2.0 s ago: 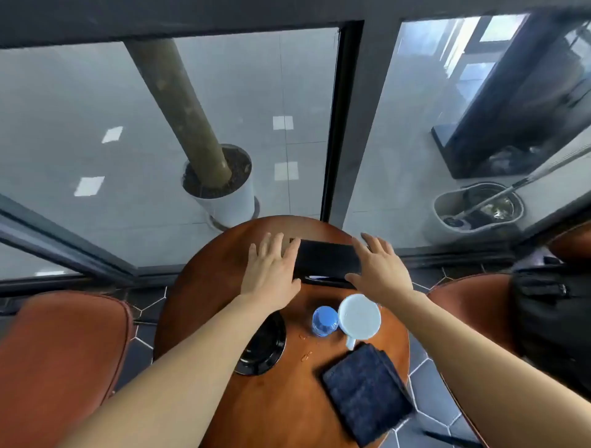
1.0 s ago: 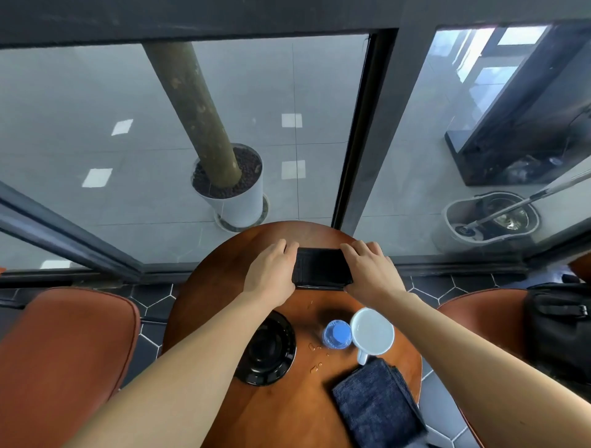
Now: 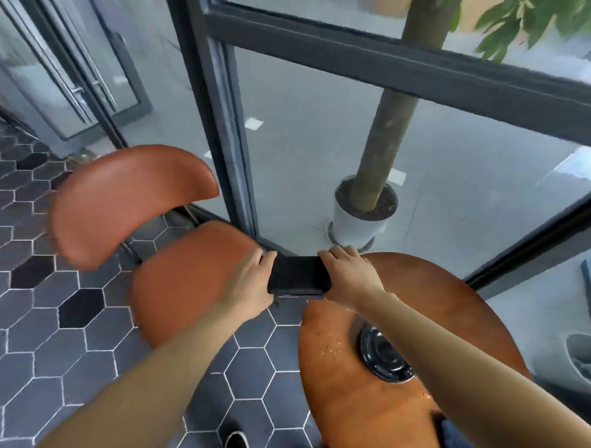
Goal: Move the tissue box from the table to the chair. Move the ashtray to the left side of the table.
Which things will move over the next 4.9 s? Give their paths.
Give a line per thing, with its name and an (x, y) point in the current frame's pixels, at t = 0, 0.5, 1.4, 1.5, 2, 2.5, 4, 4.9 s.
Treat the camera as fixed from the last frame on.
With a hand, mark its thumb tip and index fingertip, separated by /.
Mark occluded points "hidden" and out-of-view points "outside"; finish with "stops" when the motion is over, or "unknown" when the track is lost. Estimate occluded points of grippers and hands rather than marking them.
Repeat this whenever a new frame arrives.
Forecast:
black tissue box: (298, 276) (199, 299) (194, 280) (197, 281) (204, 288) (203, 280) (198, 277) (198, 277)
left hand: (265, 294)/(271, 257) (154, 322)/(153, 283) (163, 292)/(158, 272) (167, 292)/(162, 272) (177, 293)/(168, 270) (176, 279)/(165, 257) (296, 355)/(307, 317) (348, 334)/(347, 309)
right hand: (328, 289)/(323, 262) (212, 301)/(202, 273) (196, 267)/(188, 252) (198, 268)/(189, 252) (204, 274)/(195, 252) (200, 268)/(196, 246) (362, 395)/(374, 362) (407, 374)/(415, 378)

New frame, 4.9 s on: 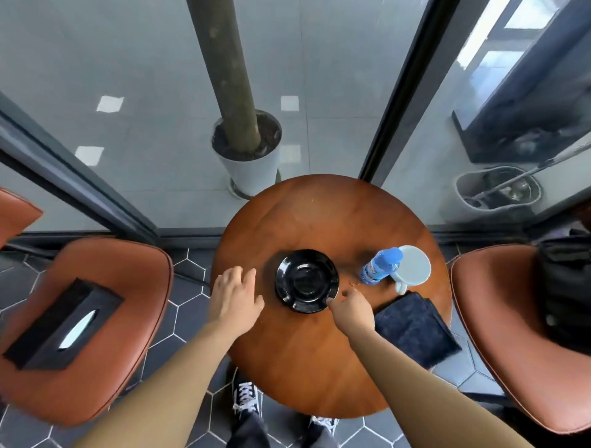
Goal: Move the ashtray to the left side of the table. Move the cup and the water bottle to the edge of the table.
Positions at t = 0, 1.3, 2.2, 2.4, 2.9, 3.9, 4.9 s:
round black ashtray: (307, 280) (291, 218) (284, 206) stops
white cup: (412, 266) (412, 266) (412, 266) (412, 266) (412, 266) (406, 243) (344, 190)
left hand: (258, 292)/(249, 267) (265, 255)/(256, 234) (265, 256)/(256, 235) (265, 255)/(256, 234) (290, 263)/(287, 243) stops
right hand: (328, 297)/(339, 294) (312, 239)/(311, 238) (302, 224)/(305, 223) (303, 229)/(307, 227) (355, 295)/(351, 292) (402, 262)/(403, 269) (349, 206)/(356, 212)

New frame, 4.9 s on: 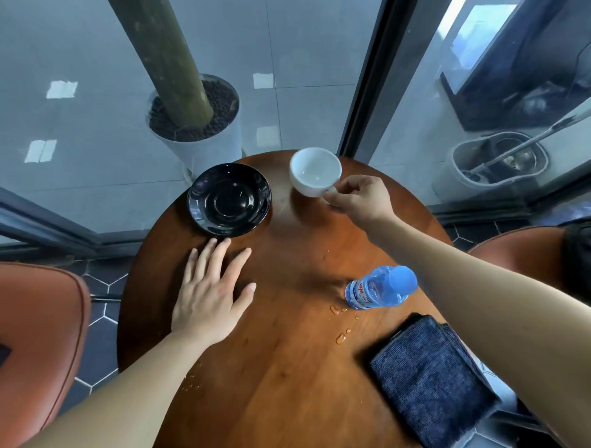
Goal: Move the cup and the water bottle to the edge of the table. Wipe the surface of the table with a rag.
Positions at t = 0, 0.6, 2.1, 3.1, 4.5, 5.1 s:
blue water bottle: (379, 288) (379, 288) (374, 247) (356, 154) stops
dark blue rag: (432, 381) (432, 381) (432, 381) (432, 381) (403, 409) (389, 404)
left hand: (249, 283)/(242, 250) (248, 283)/(242, 251) (249, 283)/(242, 251) (249, 283)/(242, 251) (295, 417)/(283, 362) (291, 422)/(281, 370)
right hand: (324, 195)/(335, 203) (312, 198)/(326, 206) (354, 254)/(370, 234) (338, 157)/(360, 141) outside/(361, 391) (355, 431)/(354, 376)

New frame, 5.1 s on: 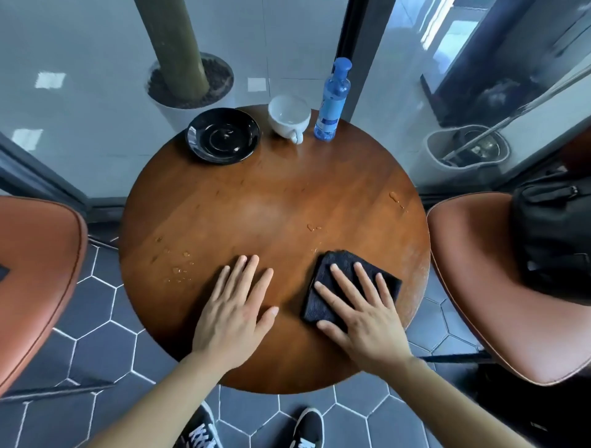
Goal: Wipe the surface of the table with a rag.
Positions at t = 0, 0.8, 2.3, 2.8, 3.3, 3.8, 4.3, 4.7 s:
dark blue rag: (351, 291) (323, 289) (370, 288) (379, 269) (367, 219) (348, 181) (361, 259) (343, 273)
left hand: (270, 309)/(262, 273) (265, 325)/(258, 284) (300, 263)/(288, 232) (300, 264)/(287, 235) (298, 266)/(287, 236) (299, 263)/(287, 234) (298, 267)/(287, 235) (251, 343)/(244, 306)
right hand: (323, 314)/(325, 276) (295, 317)/(298, 280) (339, 314)/(341, 278) (354, 285)/(355, 253) (337, 240)/(339, 210) (320, 201)/(321, 176) (331, 277)/(333, 249) (303, 289)/(312, 259)

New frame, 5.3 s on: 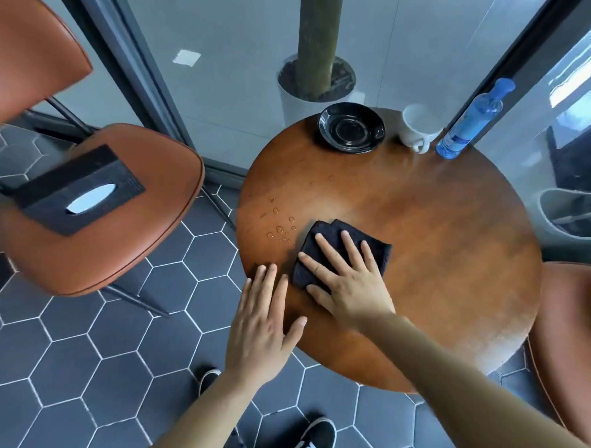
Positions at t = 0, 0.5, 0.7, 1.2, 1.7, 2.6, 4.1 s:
dark blue rag: (340, 259) (318, 265) (326, 264) (294, 249) (282, 215) (318, 232) (415, 248)
left hand: (301, 313)/(281, 278) (282, 296)/(280, 275) (341, 272)/(342, 244) (307, 259)/(313, 224) (299, 230)/(298, 194) (338, 266)/(337, 224) (394, 265)/(399, 236)
right hand: (310, 287)/(305, 254) (356, 257)/(363, 232) (383, 260)/(398, 237) (376, 262)/(398, 235) (376, 262)/(399, 236) (375, 262)/(399, 236) (399, 274)/(414, 248)

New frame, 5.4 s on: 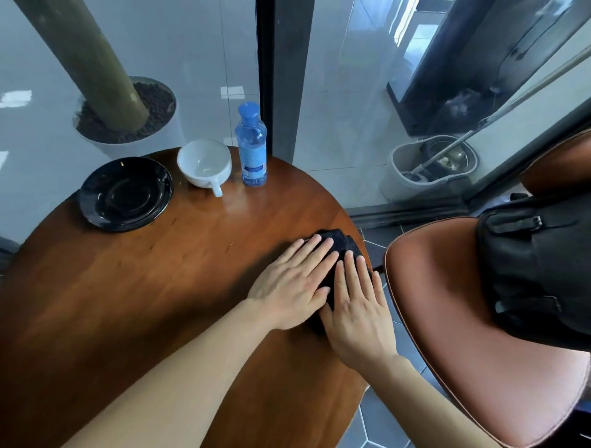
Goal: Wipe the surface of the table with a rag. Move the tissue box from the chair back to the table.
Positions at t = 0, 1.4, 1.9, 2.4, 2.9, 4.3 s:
black tissue box: outside outside outside outside outside (204, 257)
dark blue rag: (332, 272) (255, 341) stops
left hand: (325, 284)/(331, 248) outside outside outside outside (143, 306)/(128, 216)
right hand: (326, 295)/(343, 261) outside outside outside outside (252, 264)/(215, 205)

